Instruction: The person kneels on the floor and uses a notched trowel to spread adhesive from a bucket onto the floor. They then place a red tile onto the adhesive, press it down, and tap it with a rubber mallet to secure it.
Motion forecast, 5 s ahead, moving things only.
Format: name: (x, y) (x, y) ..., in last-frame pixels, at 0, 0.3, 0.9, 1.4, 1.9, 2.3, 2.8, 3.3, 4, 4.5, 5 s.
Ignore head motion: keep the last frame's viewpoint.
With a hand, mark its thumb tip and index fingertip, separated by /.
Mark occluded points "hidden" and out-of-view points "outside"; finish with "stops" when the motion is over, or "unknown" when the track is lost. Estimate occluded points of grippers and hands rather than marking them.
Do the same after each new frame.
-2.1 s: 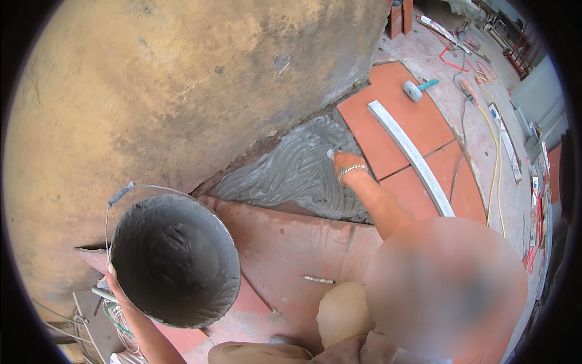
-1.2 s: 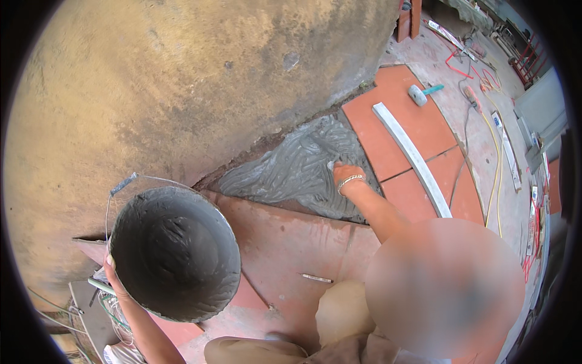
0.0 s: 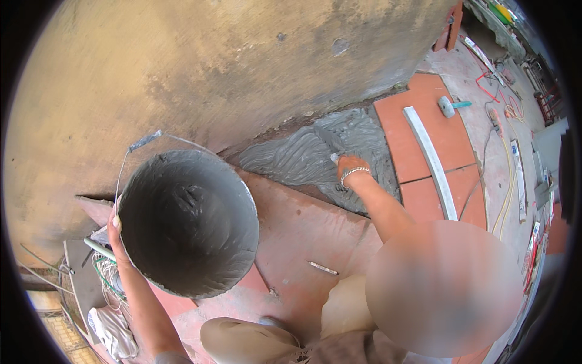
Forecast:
mortar-coated bucket with wire handle: (187, 224) (187, 223) (185, 223) (186, 224) (190, 224) (198, 226) (200, 247) (200, 245) (203, 247) (198, 243) (203, 240)
notched trowel with wooden handle: (335, 157) (360, 153) (362, 174) (365, 175) (378, 188) (395, 198) (260, 236) (272, 208) (274, 224) (232, 244) (228, 243)
left hand: (113, 221)/(129, 200) (109, 222)/(128, 202) (108, 219)/(126, 201) (108, 222)/(125, 205) (110, 223)/(124, 204) (128, 220)/(133, 192) (181, 239)/(174, 199) (190, 235)/(178, 198) (190, 240)/(177, 201) (176, 238)/(169, 199) (166, 226)/(163, 193)
right hand: (344, 167)/(344, 163) (364, 158)/(367, 159) (373, 183)/(373, 179) (366, 187)/(375, 185) (382, 201)/(389, 194) (396, 209)/(403, 206) (288, 242)/(288, 229) (245, 220)/(247, 216) (250, 241)/(251, 240) (247, 242)/(246, 242) (251, 244)/(242, 237)

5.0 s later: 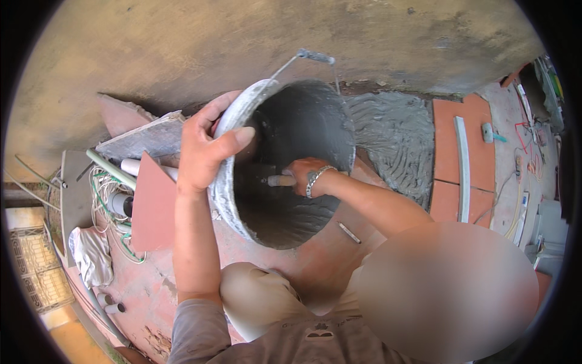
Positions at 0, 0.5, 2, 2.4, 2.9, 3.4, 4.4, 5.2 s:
mortar-coated bucket with wire handle: (282, 164) (272, 143) (261, 139) (260, 140) (264, 138) (258, 138) (253, 140) (294, 154)
notched trowel with wooden handle: (271, 180) (341, 159) (425, 172) (402, 168) (411, 152) (426, 145) (413, 196) (380, 175)
left hand: (246, 134)/(241, 98) (206, 93)/(224, 77) (178, 96)/(203, 81) (173, 99)/(198, 83) (180, 95)/(205, 83) (175, 95)/(196, 84) (165, 100)/(192, 87) (254, 119)/(246, 87)
right hand: (297, 187)/(287, 178) (386, 187)/(377, 173) (428, 182)/(428, 182) (408, 181)/(409, 177) (416, 165)/(416, 163) (427, 157)/(429, 155) (415, 205)/(414, 203) (406, 195)/(404, 180)

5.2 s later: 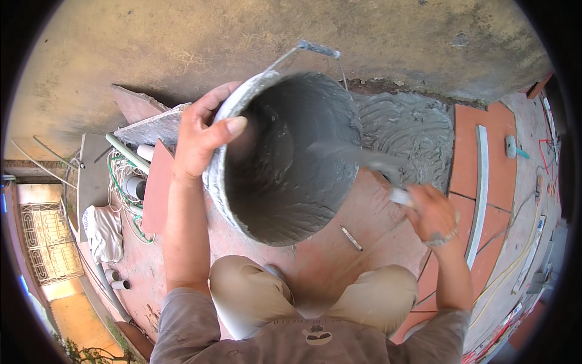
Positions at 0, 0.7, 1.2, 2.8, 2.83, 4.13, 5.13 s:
mortar-coated bucket with wire handle: (286, 158) (283, 169) (308, 167) (253, 139) (253, 140) (251, 135) (256, 136)
notched trowel with wooden handle: (387, 184) (332, 181) (320, 188) (412, 175) (412, 175) (423, 211) (434, 181)
left hand: (241, 122)/(241, 86) (276, 157)/(265, 109) (253, 146)/(250, 101) (160, 101)/(188, 87) (160, 101)/(189, 86) (156, 103)/(191, 88) (165, 96)/(199, 82)
right hand: (413, 209)/(412, 193) (295, 186)/(294, 186) (279, 191)/(278, 187) (418, 191)/(419, 184) (418, 190)/(419, 183) (431, 222)/(431, 218) (433, 193)/(435, 192)

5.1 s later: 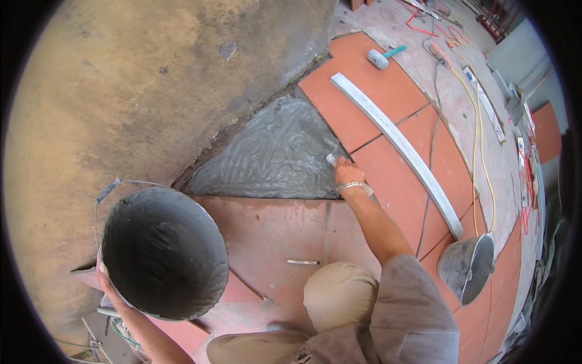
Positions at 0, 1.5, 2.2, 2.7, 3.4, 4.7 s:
mortar-coated bucket with wire handle: (164, 253) (165, 256) (159, 325) outside outside outside
notched trowel with wooden handle: (331, 158) (334, 165) (320, 187) (264, 232) (195, 246) (194, 255)
large cut red tile: (185, 335) (185, 335) (185, 335) (185, 335) (185, 335) (162, 333)
left hand: (98, 268)/(109, 245) (109, 264)/(110, 250) (124, 333)/(132, 332) outside outside (190, 361)/(186, 353)
right hand: (339, 168)/(341, 165) (345, 172)/(346, 168) (328, 194)/(329, 183) (282, 229)/(277, 218) (208, 243)/(212, 232) (169, 343)/(170, 334)

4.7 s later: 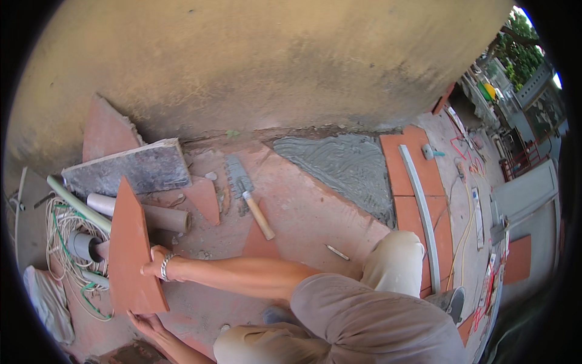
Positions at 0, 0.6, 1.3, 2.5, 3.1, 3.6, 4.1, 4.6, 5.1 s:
notched trowel with wooden handle: (246, 194) (246, 194) (246, 194) (246, 194) (247, 195) (248, 196) (319, 147) (312, 145) (336, 161)
large cut red tile: (132, 255) (320, 120) (362, 175) (348, 167) (346, 194) (252, 299) (268, 277) (280, 267) (285, 261)
left hand: (127, 310)/(127, 298) (215, 249)/(208, 211) (348, 190)/(344, 198) (343, 174)/(337, 181) (333, 271)/(287, 250) outside outside/(203, 355) (247, 355)/(217, 343) (245, 342)/(220, 332)
right hand: (144, 270)/(148, 262) (445, 118)/(418, 106) (407, 179)/(399, 183) (395, 176)/(386, 181) (341, 210)/(339, 225) (240, 220)/(245, 214) (325, 159)/(327, 152) (321, 149)/(319, 147) (343, 168)/(339, 163)

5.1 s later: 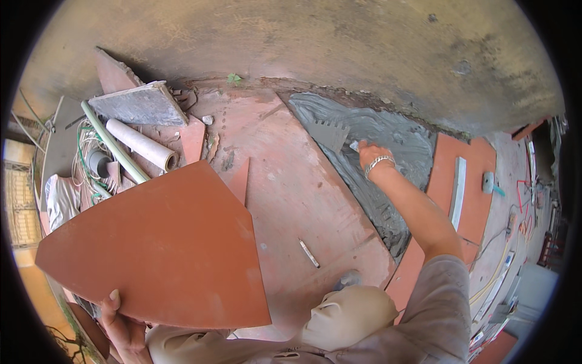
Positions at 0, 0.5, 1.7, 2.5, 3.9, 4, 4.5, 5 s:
notched trowel with wooden handle: (350, 145) (384, 194) (386, 230) (380, 203) (369, 144) (381, 149) (416, 167) (411, 178)
large cut red tile: (166, 252) (180, 248) (197, 241) (191, 242) (186, 249) (185, 249) (196, 246) (204, 247)
left hand: (114, 292)/(115, 274) (117, 286)/(120, 264) (128, 267)/(130, 253) (133, 275)/(135, 255) (133, 278)/(136, 260) (133, 277)/(135, 260) (138, 274)/(138, 250) (149, 285)/(143, 248)
right hand: (367, 155)/(367, 145) (395, 205)/(395, 193) (379, 239)/(385, 235) (377, 211)/(382, 209) (362, 150)/(369, 160) (375, 155)/(380, 164) (406, 171)/(409, 176) (407, 183)/(410, 183)

